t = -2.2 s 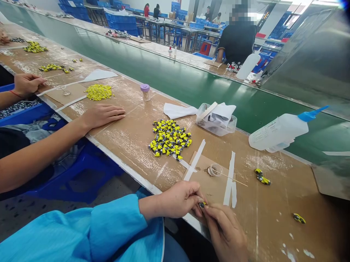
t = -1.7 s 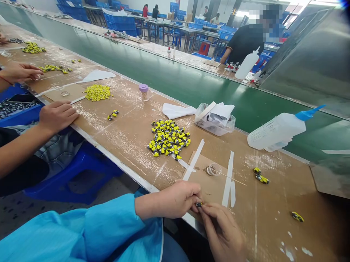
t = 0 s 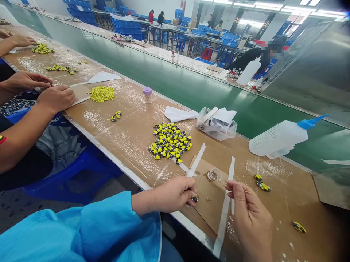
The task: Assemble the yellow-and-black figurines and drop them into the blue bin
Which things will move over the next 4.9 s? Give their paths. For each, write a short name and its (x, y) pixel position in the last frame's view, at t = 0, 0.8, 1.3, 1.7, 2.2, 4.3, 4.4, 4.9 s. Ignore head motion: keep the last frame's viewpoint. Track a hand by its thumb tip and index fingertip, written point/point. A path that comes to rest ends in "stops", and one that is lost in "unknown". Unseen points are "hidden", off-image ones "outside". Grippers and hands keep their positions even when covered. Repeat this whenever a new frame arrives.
thin wooden stick: (230, 187) (225, 205) (221, 219) (220, 219) (219, 220) (226, 227) stops
left hand: (196, 195)/(195, 200) (196, 195)/(194, 200) (195, 195)/(194, 199) (196, 194)/(194, 199) (196, 195)/(194, 200) (200, 206)/(197, 198) stops

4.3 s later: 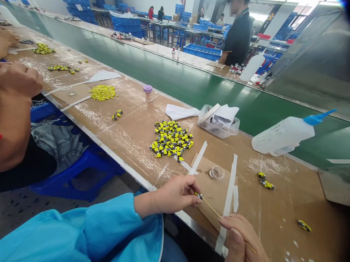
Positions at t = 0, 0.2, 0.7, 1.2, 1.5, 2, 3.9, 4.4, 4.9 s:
thin wooden stick: (229, 225) (229, 225) (230, 226) (236, 199) (238, 187) (234, 183) (232, 214) (231, 216) hidden

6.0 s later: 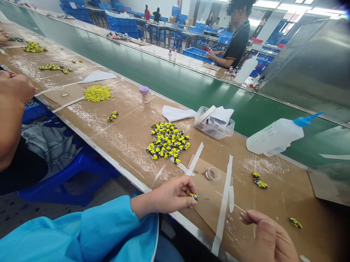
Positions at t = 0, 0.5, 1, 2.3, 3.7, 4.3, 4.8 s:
yellow-and-black figurine: (194, 196) (192, 188) (183, 183) (182, 194) (181, 190) (174, 185) (157, 114)
left hand: (201, 205)/(195, 195) (194, 189)/(191, 186) (185, 186)/(188, 179) (182, 196)/(185, 192) (182, 194)/(189, 188) (170, 187)/(179, 184) (156, 115)/(161, 113)

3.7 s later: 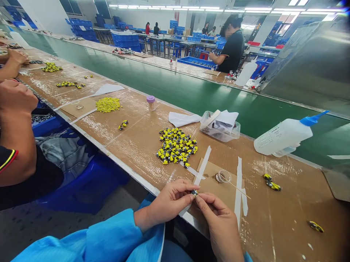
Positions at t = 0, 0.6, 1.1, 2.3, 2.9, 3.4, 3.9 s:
yellow-and-black figurine: (194, 193) (187, 188) (166, 121) stops
white wiping cloth: (183, 119) (183, 119) (183, 119) (182, 112) (164, 112) (167, 112) (169, 114)
left hand: (196, 197)/(202, 190) (183, 190)/(192, 187) (165, 122)/(170, 119) (163, 122)/(163, 120) stops
right hand: (198, 200)/(197, 200) (193, 198)/(192, 197) (179, 128)/(180, 126) (172, 118)/(172, 112) (161, 118)/(163, 122) (168, 115)/(170, 117) (168, 118)/(166, 120)

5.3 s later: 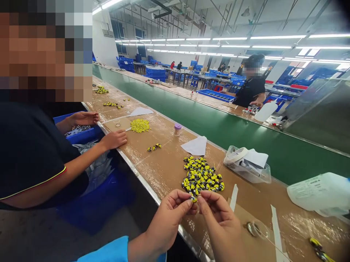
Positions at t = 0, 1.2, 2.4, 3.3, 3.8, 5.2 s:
yellow-and-black figurine: (194, 197) (218, 231) (217, 236) (216, 235) stops
left hand: (193, 201)/(190, 199) (220, 235)/(217, 226) (220, 241)/(218, 233) (222, 241)/(219, 235) (220, 241)/(217, 234) (215, 241)/(215, 235)
right hand: (201, 200)/(203, 196) (224, 240)/(221, 235) (222, 244)/(218, 241) (219, 242)/(217, 243) stops

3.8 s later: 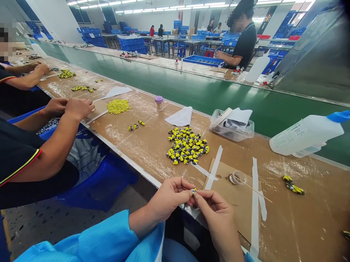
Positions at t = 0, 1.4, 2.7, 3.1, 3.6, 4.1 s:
yellow-and-black figurine: (193, 191) (192, 191) (202, 192) (225, 220) (234, 227) (233, 222)
left hand: (197, 195)/(195, 190) (193, 195)/(194, 191) (207, 200)/(204, 190) (225, 219)/(229, 217) (234, 227)/(240, 227) (234, 224)/(238, 223)
right hand: (196, 196)/(195, 195) (195, 196)/(195, 195) (214, 203)/(211, 196) (235, 232)/(233, 221) (236, 236)/(236, 224) (232, 232)/(235, 220)

